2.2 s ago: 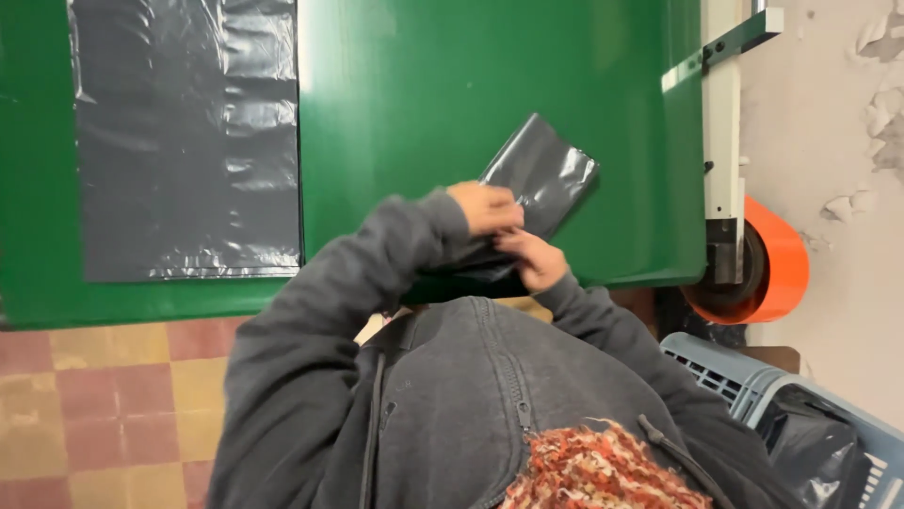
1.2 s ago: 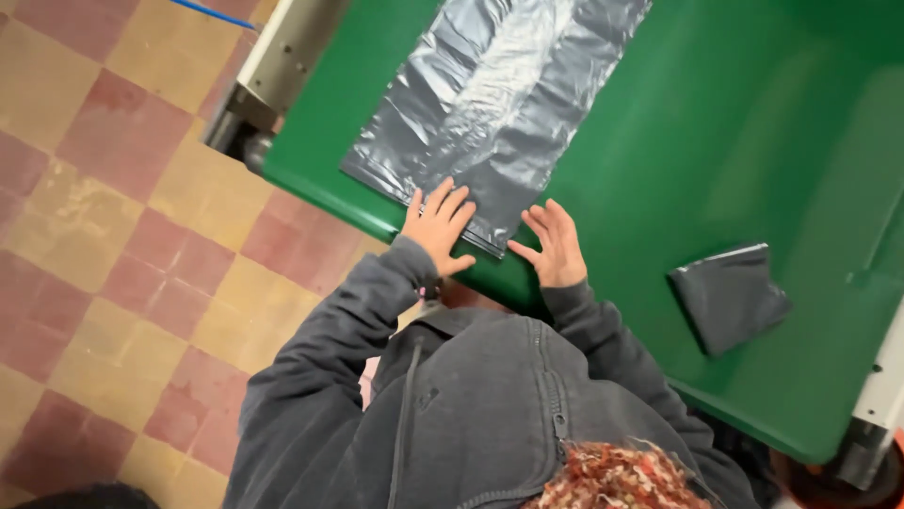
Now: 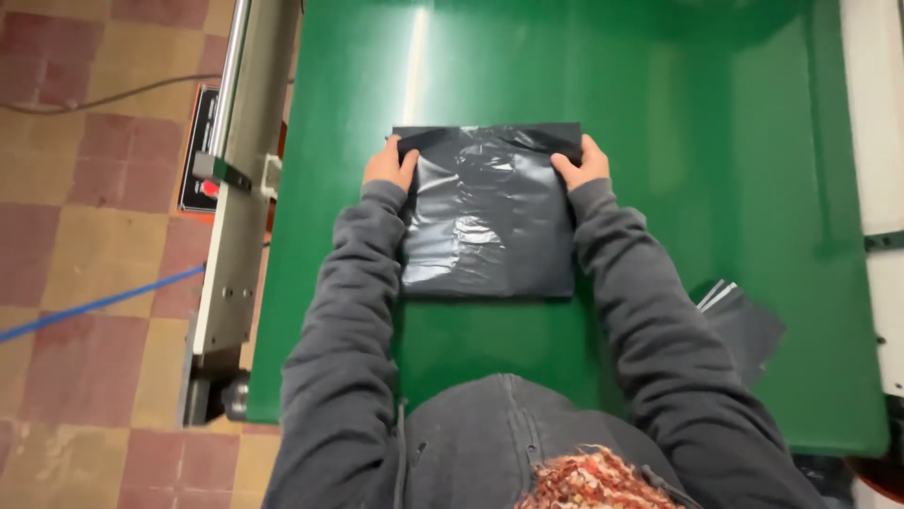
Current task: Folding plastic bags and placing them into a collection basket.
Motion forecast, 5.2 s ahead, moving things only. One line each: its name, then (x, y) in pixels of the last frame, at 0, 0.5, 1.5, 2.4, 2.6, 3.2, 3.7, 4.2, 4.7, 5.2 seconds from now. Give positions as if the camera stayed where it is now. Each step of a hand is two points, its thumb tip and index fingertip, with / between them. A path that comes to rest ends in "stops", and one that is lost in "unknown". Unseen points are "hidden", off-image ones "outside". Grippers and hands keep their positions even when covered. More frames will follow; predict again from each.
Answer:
black plastic bag: (746, 328) (746, 328) (746, 328) (746, 328) (746, 328) (694, 335) outside outside hidden hidden
black plastic bag: (487, 212) (489, 199) (466, 224) (511, 274) (631, 283) (627, 277) outside outside hidden hidden
black plastic bag: hidden hidden hidden hidden hidden hidden hidden hidden (708, 170) (749, 167)
left hand: (417, 147)/(401, 133) (426, 120)/(402, 100) (413, 286)/(415, 274) (520, 279)/(508, 265) (659, 302)/(637, 289) (676, 289)/(667, 278) (821, 407)/(862, 392) (746, 365)/(763, 349) (688, 361)/(692, 327) (662, 358)/(670, 305)
right hand: (553, 154)/(563, 136) (520, 128)/(529, 108) (529, 279)/(522, 258) (540, 305)/(546, 291) (697, 309)/(737, 302) (718, 314)/(787, 277) outside outside (890, 493)/(888, 482) (757, 272)/(802, 275)

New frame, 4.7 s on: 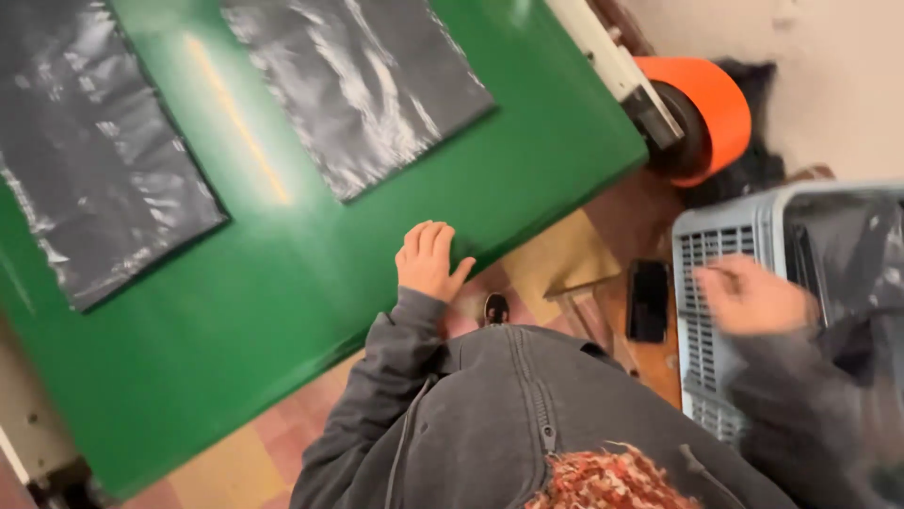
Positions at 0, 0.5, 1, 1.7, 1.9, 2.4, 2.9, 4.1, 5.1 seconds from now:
black plastic bag: (360, 78) (421, 50) (422, 78) (393, 177) (427, 181) (436, 165) (441, 192) (500, 184) (503, 160)
black plastic bag: (92, 148) (92, 148) (92, 148) (92, 148) (92, 148) (92, 148) (92, 148) (92, 148) (20, 220)
left hand: (467, 261)/(448, 230) (460, 267)/(434, 217) (471, 249)/(450, 223) (381, 294)/(381, 277) (348, 163)/(339, 153) (346, 119)/(314, 101) (315, 208)/(369, 189) (458, 188)/(440, 182) (237, 252)/(222, 250)
right hand: (706, 286)/(707, 275) (534, 138)/(579, 118) (539, 152)/(568, 142) (596, 239)/(553, 197) (505, 128)/(505, 107) (440, 84)/(435, 46) (510, 161)/(499, 157) (533, 207)/(522, 196) (245, 246)/(208, 235)

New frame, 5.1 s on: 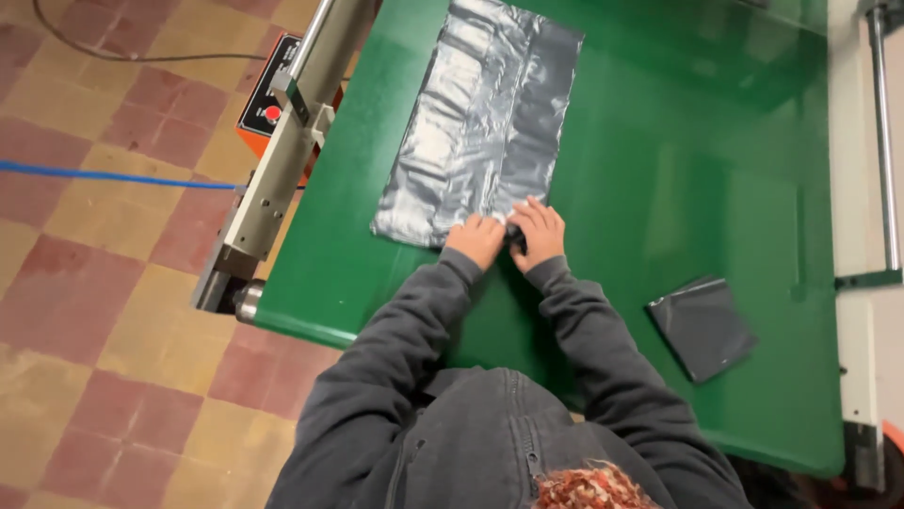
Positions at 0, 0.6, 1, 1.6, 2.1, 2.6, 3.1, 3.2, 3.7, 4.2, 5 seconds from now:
black plastic bag: (701, 328) (701, 328) (701, 328) (701, 328) (701, 328) (701, 328) (701, 328) (701, 328) (701, 328) (701, 328) (728, 410)
black plastic bag: (480, 130) (537, 249) (536, 226) (554, 196) (546, 224) (548, 233) (559, 274) (558, 280) (603, 323) (702, 335) (845, 433)
left hand: (501, 242)/(496, 232) (484, 224)/(481, 223) (496, 151)/(484, 147) (471, 157)/(502, 190) (441, 162)/(467, 185) (477, 169)/(495, 197) (471, 274)/(470, 230) (458, 295)/(469, 272) (561, 279)/(552, 305) (660, 318)/(658, 306) (723, 408)/(756, 398)
right hand: (518, 244)/(512, 219) (615, 295)/(616, 280) (591, 194)/(611, 171) (592, 207)/(595, 193) (612, 216)/(619, 208) (595, 211)/(603, 202) (579, 326)/(575, 320) (578, 331)/(576, 323) (571, 365)/(559, 355) (659, 353)/(684, 346) (757, 426)/(790, 381)

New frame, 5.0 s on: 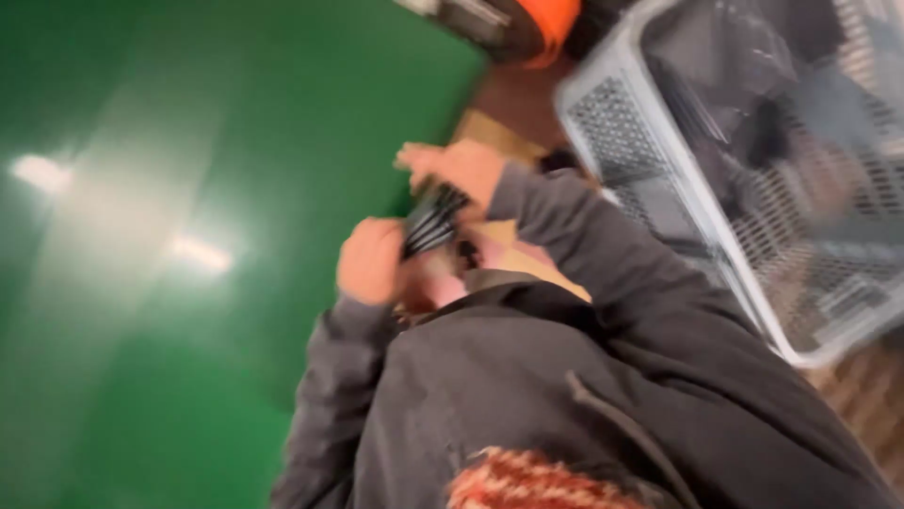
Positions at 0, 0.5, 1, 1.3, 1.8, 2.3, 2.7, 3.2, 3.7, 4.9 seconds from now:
black plastic bag: (435, 223) (786, 202) hidden hidden hidden hidden hidden hidden hidden hidden
black plastic bag: (429, 215) (788, 193) hidden hidden hidden hidden hidden hidden hidden hidden
black plastic bag: hidden hidden (237, 172) (237, 172) (238, 172) (225, 162) (259, 219) (295, 189) (301, 179) (365, 173)
left hand: (414, 255)/(404, 229) (407, 256)/(392, 242) (417, 261)/(379, 245) (400, 258)/(344, 238) (407, 258)/(365, 232) (412, 267)/(368, 242) (388, 315)/(379, 307) (204, 209)/(195, 210) (208, 195)/(179, 202) (376, 218)/(383, 216)
right hand: (451, 216)/(404, 166) (812, 213)/(825, 203) (707, 146)/(718, 149) (400, 115)/(414, 75) (375, 122)/(400, 68) (423, 126)/(442, 95) (461, 119)/(445, 64) (291, 5)/(287, 45) (273, 103)/(248, 71) (424, 229)/(398, 238)

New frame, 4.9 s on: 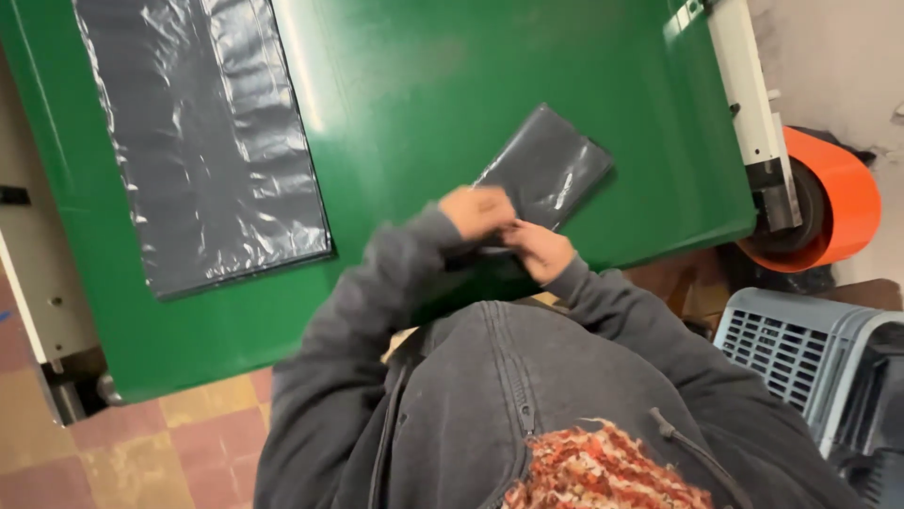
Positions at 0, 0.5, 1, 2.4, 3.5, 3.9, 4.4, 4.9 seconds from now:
black plastic bag: (534, 181) (535, 195) (501, 169) (501, 169) (501, 169) (501, 169) (501, 169) (504, 142)
black plastic bag: (205, 127) (205, 127) (246, 127) (348, 151) (287, 181) (303, 190) (329, 196) (467, 173)
left hand: (507, 217)/(505, 221) (504, 167)/(491, 159) (292, 275)/(234, 230) (194, 79)/(184, 82) (199, 228)/(148, 193) (264, 283)/(263, 274) (292, 196)/(265, 173) (435, 148)/(415, 141)
right hand: (519, 256)/(499, 244) (567, 233)/(567, 218) (356, 212)/(342, 199) (330, 49)/(328, 20) (342, 191)/(326, 187) (278, 269)/(251, 240) (354, 203)/(345, 204) (498, 173)/(536, 155)

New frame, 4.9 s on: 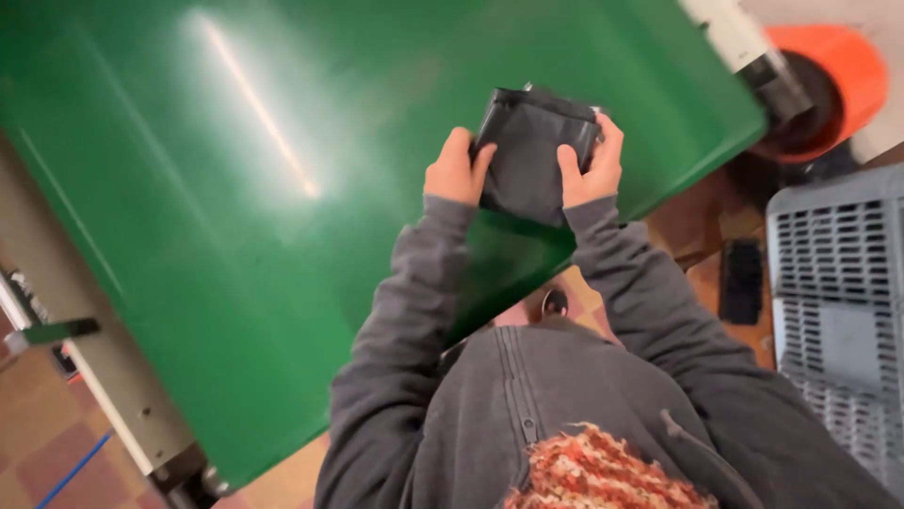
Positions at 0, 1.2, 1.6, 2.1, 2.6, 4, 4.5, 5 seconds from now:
black plastic bag: (565, 113) outside outside outside hidden hidden hidden hidden
black plastic bag: (530, 158) outside outside outside hidden hidden hidden hidden
black plastic bag: hidden hidden hidden (442, 55) (442, 55) (439, 105) (458, 93) (431, 82)
left hand: (491, 146)/(470, 147) (542, 301)/(543, 296) (542, 311)/(541, 303) (524, 231)/(495, 202) (487, 227)/(457, 196) (408, 189)/(399, 178) (364, 79)/(349, 82) (373, 90)/(411, 80)
right hand: (564, 147)/(599, 114) outside outside (851, 289)/(872, 279) (850, 227)/(870, 211) (626, 85)/(582, 88) outside (444, 23)/(433, 2)

